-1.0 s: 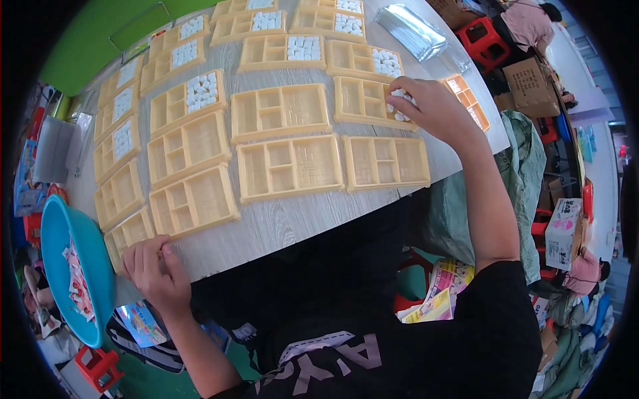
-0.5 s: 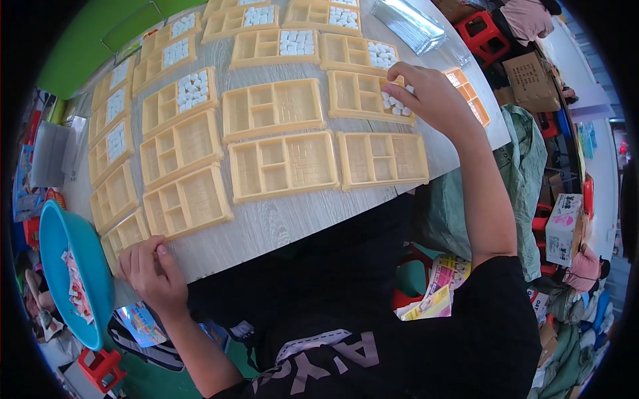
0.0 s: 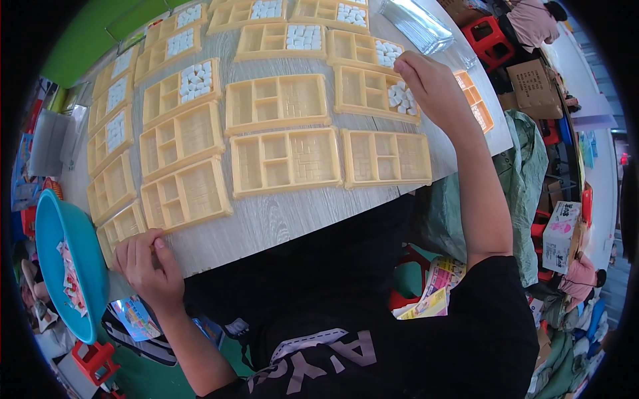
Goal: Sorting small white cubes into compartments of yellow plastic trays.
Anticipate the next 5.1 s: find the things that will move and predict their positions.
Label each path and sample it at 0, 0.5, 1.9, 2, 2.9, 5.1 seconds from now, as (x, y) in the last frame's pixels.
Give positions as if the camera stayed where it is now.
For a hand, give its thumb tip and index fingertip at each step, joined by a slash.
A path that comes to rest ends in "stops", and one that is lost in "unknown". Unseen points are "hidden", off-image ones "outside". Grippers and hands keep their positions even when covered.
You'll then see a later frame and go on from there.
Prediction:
left hand: (158, 239)/(156, 235) (158, 239)/(157, 235) (368, 113)/(381, 98) (379, 106)/(390, 92) (376, 94)/(379, 88) (373, 109)/(379, 100)
right hand: (398, 64)/(402, 67) (394, 67)/(394, 66) (405, 92)/(402, 81) (411, 93)/(404, 83) (403, 77)/(399, 76) (409, 112)/(415, 100)

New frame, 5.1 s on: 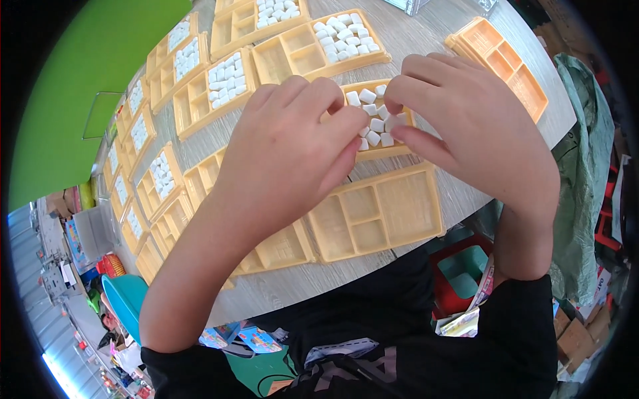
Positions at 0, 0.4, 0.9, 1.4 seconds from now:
small white cube: (394, 123) (395, 120) (403, 100) (386, 97)
left hand: (346, 141)/(348, 126) (345, 144)/(351, 125) (352, 138)/(364, 113) (343, 145)/(348, 114)
right hand: (403, 127)/(407, 106) (411, 119)/(412, 105) (419, 101)/(414, 86) (400, 98)/(395, 83)

